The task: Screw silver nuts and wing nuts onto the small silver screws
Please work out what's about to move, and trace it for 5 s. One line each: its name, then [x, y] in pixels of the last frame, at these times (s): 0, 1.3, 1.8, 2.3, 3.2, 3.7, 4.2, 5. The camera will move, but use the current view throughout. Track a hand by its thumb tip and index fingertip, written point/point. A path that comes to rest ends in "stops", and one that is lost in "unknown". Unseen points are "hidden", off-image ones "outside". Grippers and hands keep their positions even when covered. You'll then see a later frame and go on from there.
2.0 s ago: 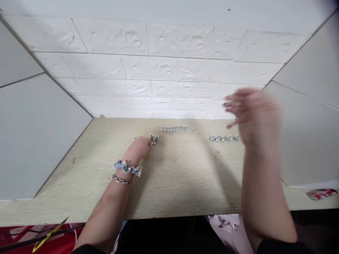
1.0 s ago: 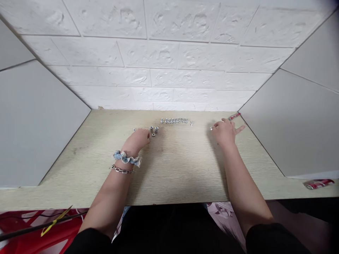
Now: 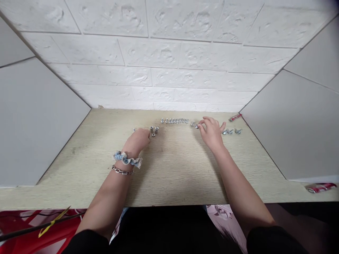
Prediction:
silver wing nut: [197, 126] [175, 135] [177, 134] [175, 135] [176, 135] stops
left hand: [146, 140]/[148, 142] [177, 140]/[178, 134] [177, 138]/[179, 132] [179, 140]/[175, 141] [176, 137]/[178, 134] [177, 134]/[175, 141] [178, 133]/[176, 142] [178, 135]/[179, 140]
right hand: [200, 125]/[198, 125] [178, 134]/[177, 133] [178, 131]/[174, 138] [177, 134]/[175, 142] [177, 133]/[175, 137] [177, 136]/[175, 133] [177, 137]/[176, 135] [175, 134]/[175, 140]

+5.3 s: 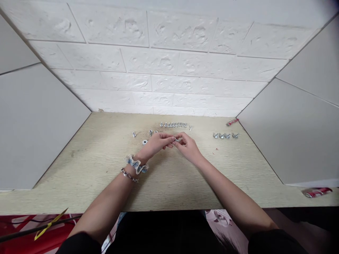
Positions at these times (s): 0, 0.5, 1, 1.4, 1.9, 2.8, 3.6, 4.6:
left hand: [177, 138]/[177, 141] [177, 139]/[177, 140] [177, 141]/[178, 140] [176, 138]/[175, 137] [174, 137]/[170, 145] stops
right hand: [172, 142]/[174, 140] [178, 141]/[176, 137] [177, 134]/[174, 144] [174, 137]/[175, 142] [173, 141]/[175, 140] [176, 136]/[174, 144] [178, 140]/[179, 138] [176, 145]/[172, 146]

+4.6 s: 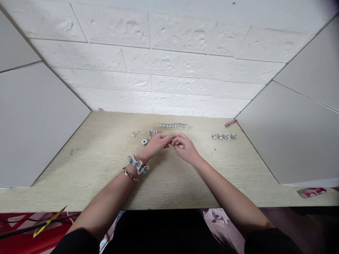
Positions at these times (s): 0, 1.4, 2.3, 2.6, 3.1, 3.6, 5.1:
left hand: [172, 139]/[168, 146] [173, 138]/[168, 146] [176, 141]/[179, 152] [173, 138]/[172, 148] [170, 136]/[168, 144] [174, 138]/[173, 148] [173, 139]/[171, 148]
right hand: [175, 145]/[172, 146] [172, 140]/[172, 141] [174, 136]/[173, 146] [173, 137]/[172, 143] [173, 141]/[172, 141] [176, 135]/[174, 147] [173, 139]/[173, 142]

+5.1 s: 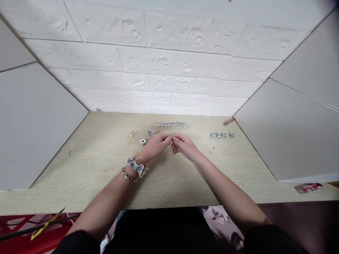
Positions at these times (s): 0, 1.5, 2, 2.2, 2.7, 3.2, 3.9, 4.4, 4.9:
silver wing nut: [173, 144] [170, 137] [174, 143] [174, 141] [173, 139] [176, 140] [173, 140] [173, 140] hidden
left hand: [172, 138]/[170, 147] [167, 135]/[167, 142] [173, 139]/[172, 148] [171, 139]/[166, 147] [168, 137]/[168, 145] [171, 138]/[170, 146] [168, 137]/[166, 144] [168, 137]/[163, 141] [171, 136]/[167, 143]
right hand: [171, 138]/[171, 142] [175, 140]/[174, 141] [173, 134]/[173, 144] [170, 140]/[172, 142] [172, 142]/[175, 142] [177, 131]/[175, 148] [170, 141]/[173, 139] [172, 142]/[173, 145] [173, 135]/[173, 149]

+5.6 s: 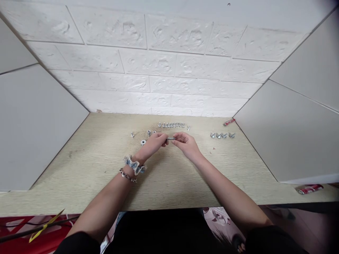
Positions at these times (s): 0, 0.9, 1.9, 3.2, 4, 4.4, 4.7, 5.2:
small silver screw: [171, 138] [136, 117] [144, 119] [157, 129] [157, 130] [155, 133] stops
silver nut: [151, 138] [151, 138] [151, 138] [160, 129] [157, 132] [156, 133] [155, 134] [153, 136]
left hand: [168, 137]/[166, 144] [134, 117]/[132, 125] [141, 118]/[139, 126] [157, 126]/[158, 131] [160, 127]/[161, 128] [157, 130]/[160, 127] [156, 131]/[159, 128] [155, 131]/[157, 128]
right hand: [171, 142]/[173, 138] [158, 143]/[159, 140] [153, 141]/[151, 140] [163, 128]/[160, 126] [158, 131]/[157, 130] [153, 134]/[153, 131] [153, 135]/[153, 132] [153, 137]/[152, 133]

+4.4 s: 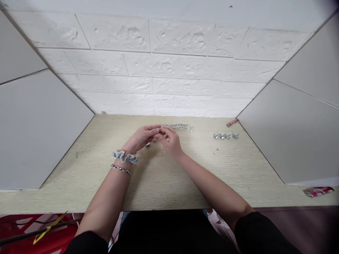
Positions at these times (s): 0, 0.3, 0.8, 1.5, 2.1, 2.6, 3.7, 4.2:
small silver screw: [158, 133] [158, 133] [157, 135] [147, 124] [148, 122] [147, 122] hidden hidden
silver nut: [160, 134] [159, 135] [157, 137] [151, 146] hidden hidden hidden hidden
left hand: [161, 131]/[164, 128] [160, 132]/[163, 129] [159, 132]/[161, 129] [148, 120]/[147, 120] [147, 119]/[147, 118] [146, 118]/[145, 117] [161, 125]/[162, 122] [158, 125]/[161, 126]
right hand: [157, 135]/[156, 132] [157, 136]/[156, 133] [156, 138]/[156, 134] [146, 145]/[144, 142] [145, 144]/[148, 143] [145, 145]/[148, 144] [175, 122]/[175, 123] [194, 130]/[194, 129]

